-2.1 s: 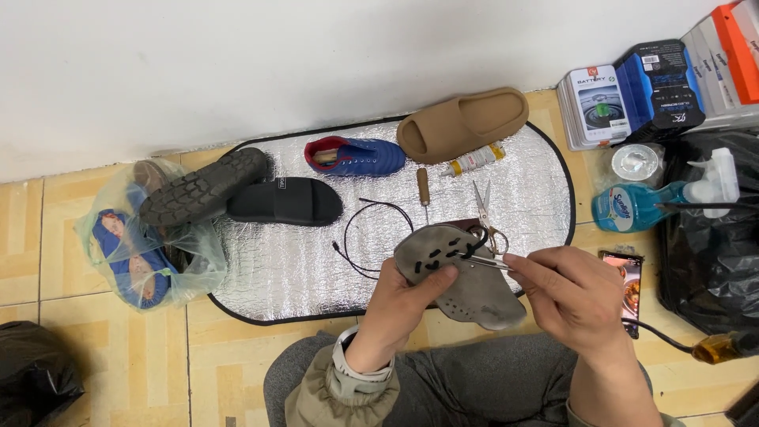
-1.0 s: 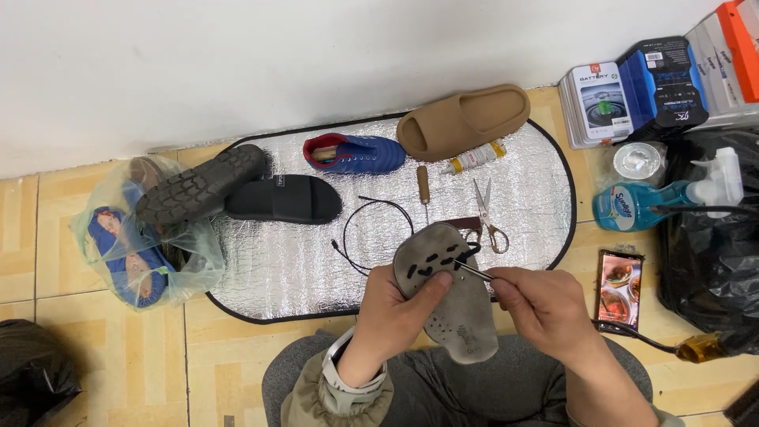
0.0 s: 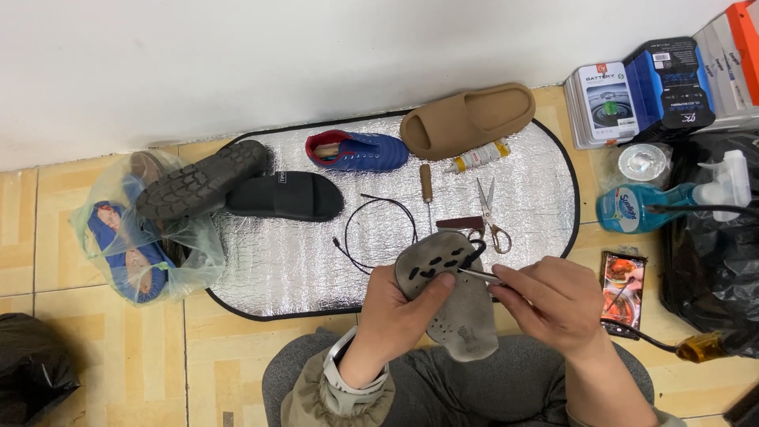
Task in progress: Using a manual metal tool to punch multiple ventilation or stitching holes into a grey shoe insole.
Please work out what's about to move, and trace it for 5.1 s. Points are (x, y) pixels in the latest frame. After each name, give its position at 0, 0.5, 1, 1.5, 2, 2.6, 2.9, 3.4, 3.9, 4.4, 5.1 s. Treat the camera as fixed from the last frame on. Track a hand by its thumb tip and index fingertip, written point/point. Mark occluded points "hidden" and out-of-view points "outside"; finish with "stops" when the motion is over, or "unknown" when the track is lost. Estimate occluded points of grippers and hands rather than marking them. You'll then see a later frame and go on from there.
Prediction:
left hand: (447, 282)/(451, 283) (448, 285)/(452, 286) (447, 284)/(451, 287) (446, 284)/(450, 288) (445, 283)/(450, 281) (443, 282)/(446, 289) (445, 281)/(447, 294) stops

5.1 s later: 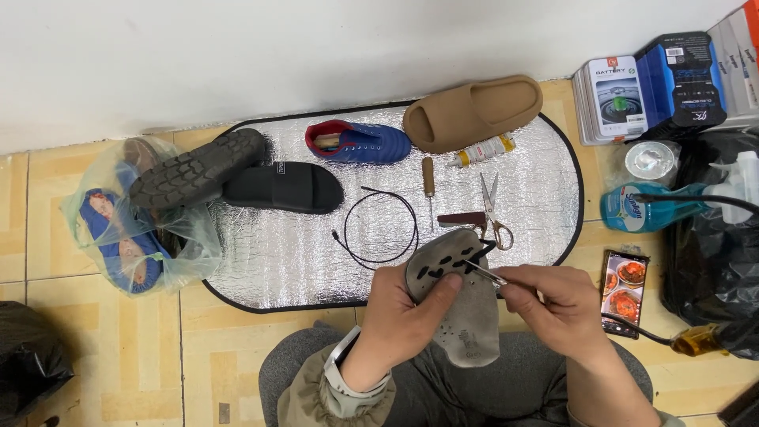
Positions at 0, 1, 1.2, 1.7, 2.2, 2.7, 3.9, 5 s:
right hand: (506, 295)/(497, 274) (502, 285)/(498, 270) (510, 292)/(494, 293) (503, 289)/(495, 281) (500, 287)/(497, 267) (498, 287)/(499, 269) (501, 290)/(507, 274) (507, 293)/(499, 280)

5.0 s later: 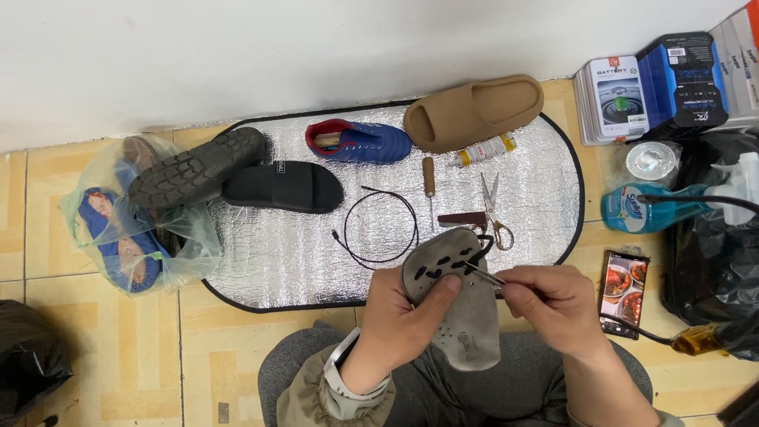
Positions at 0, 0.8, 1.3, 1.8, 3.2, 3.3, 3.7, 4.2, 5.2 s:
left hand: (452, 284)/(447, 299) (452, 284)/(450, 297) (455, 285)/(464, 278) (455, 282)/(464, 278) (460, 283)/(464, 282) (459, 282)/(458, 292) (459, 285)/(460, 295) (456, 283)/(457, 290) (456, 284)/(451, 298)
right hand: (508, 293)/(500, 280) (503, 284)/(512, 272) (505, 277)/(508, 258) (504, 276)/(505, 263) (499, 269)/(499, 258) (501, 269)/(500, 258) (508, 283)/(496, 271) (502, 278)/(504, 286) (500, 289)/(494, 270)

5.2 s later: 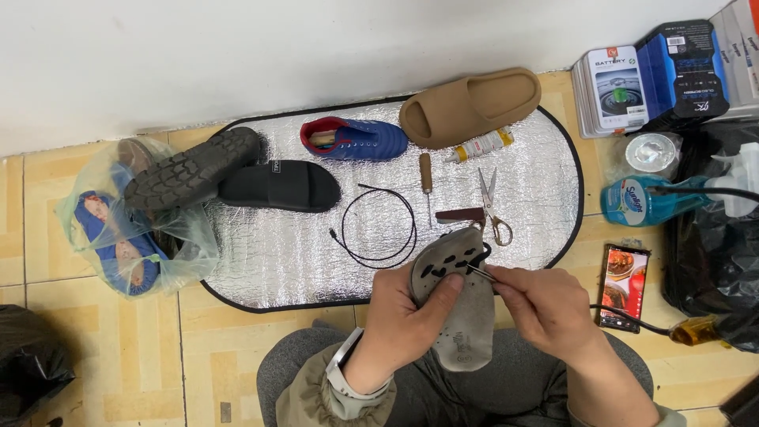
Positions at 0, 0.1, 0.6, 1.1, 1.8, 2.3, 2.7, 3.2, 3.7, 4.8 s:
left hand: (455, 283)/(449, 297) (453, 281)/(447, 297) (455, 282)/(450, 299) (455, 285)/(462, 283) (453, 282)/(457, 287) (451, 283)/(448, 297) (452, 284)/(446, 298) (452, 281)/(446, 297) (453, 280)/(447, 297) (449, 278)/(452, 285)
right hand: (499, 288)/(493, 268) (496, 286)/(492, 270) (500, 291)/(493, 271) (499, 285)/(504, 283) (497, 285)/(498, 277) (496, 289)/(500, 279) (501, 295)/(488, 279) (498, 291)/(491, 274) stops

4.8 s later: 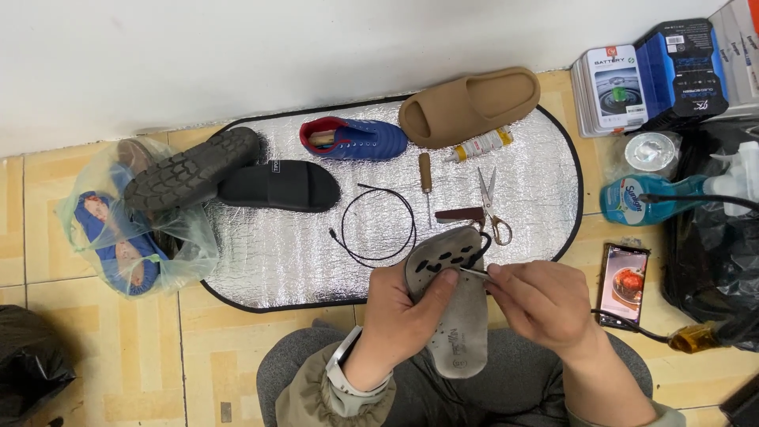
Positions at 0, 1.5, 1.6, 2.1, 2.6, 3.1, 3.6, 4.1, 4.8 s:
left hand: (449, 276)/(452, 283) (446, 275)/(439, 297) (446, 275)/(444, 292) (446, 275)/(442, 295) (445, 277)/(445, 293) (446, 278)/(445, 291) (444, 277)/(437, 297) (443, 275)/(439, 295) (438, 260)/(441, 259)
right hand: (491, 282)/(494, 272) (498, 269)/(498, 273) (498, 265)/(499, 273) (497, 267)/(497, 264) (493, 283)/(494, 266) (499, 291)/(490, 280) (496, 272)/(494, 263) (503, 262)/(500, 264) (505, 258)/(495, 267)

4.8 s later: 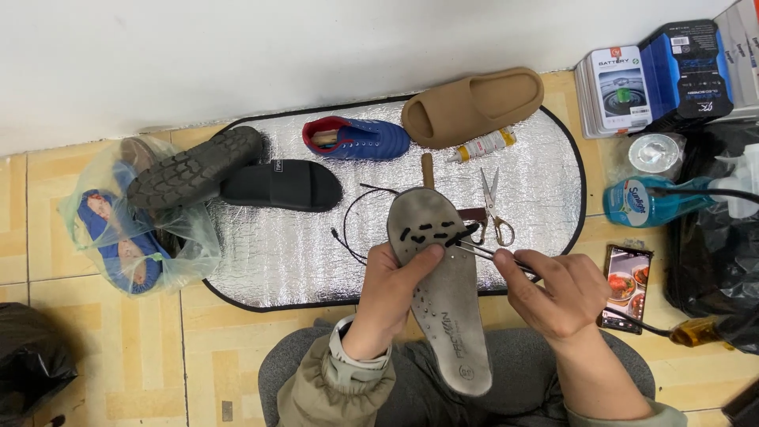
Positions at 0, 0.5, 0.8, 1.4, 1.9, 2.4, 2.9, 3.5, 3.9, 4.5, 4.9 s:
grey insole threaded with black lace: (442, 289) (436, 278) (418, 263) (398, 253) (402, 256) (404, 259) (425, 265) (429, 267) stops
metal hole punch tool: (480, 251) (470, 251) (466, 240) (470, 239) (450, 249) (469, 243) (479, 243) (465, 244) stops
left hand: (441, 249)/(444, 248) (432, 246)/(436, 245) (414, 246)/(414, 246) (396, 242)/(391, 230) (400, 248)/(397, 236) (403, 248)/(399, 237) (418, 249)/(419, 260) (423, 242)/(429, 241) (424, 241)/(434, 246) (428, 240)/(433, 246) (431, 244)/(436, 252)
right hand: (507, 248)/(497, 256) (497, 248)/(487, 260) (494, 239)/(494, 235) (492, 249)/(493, 235) (471, 273)/(457, 265) (490, 250)/(490, 235) (488, 255)/(486, 236) (490, 251)/(477, 241) (490, 247)/(469, 246) (484, 246)/(470, 248) (482, 261)/(466, 256)

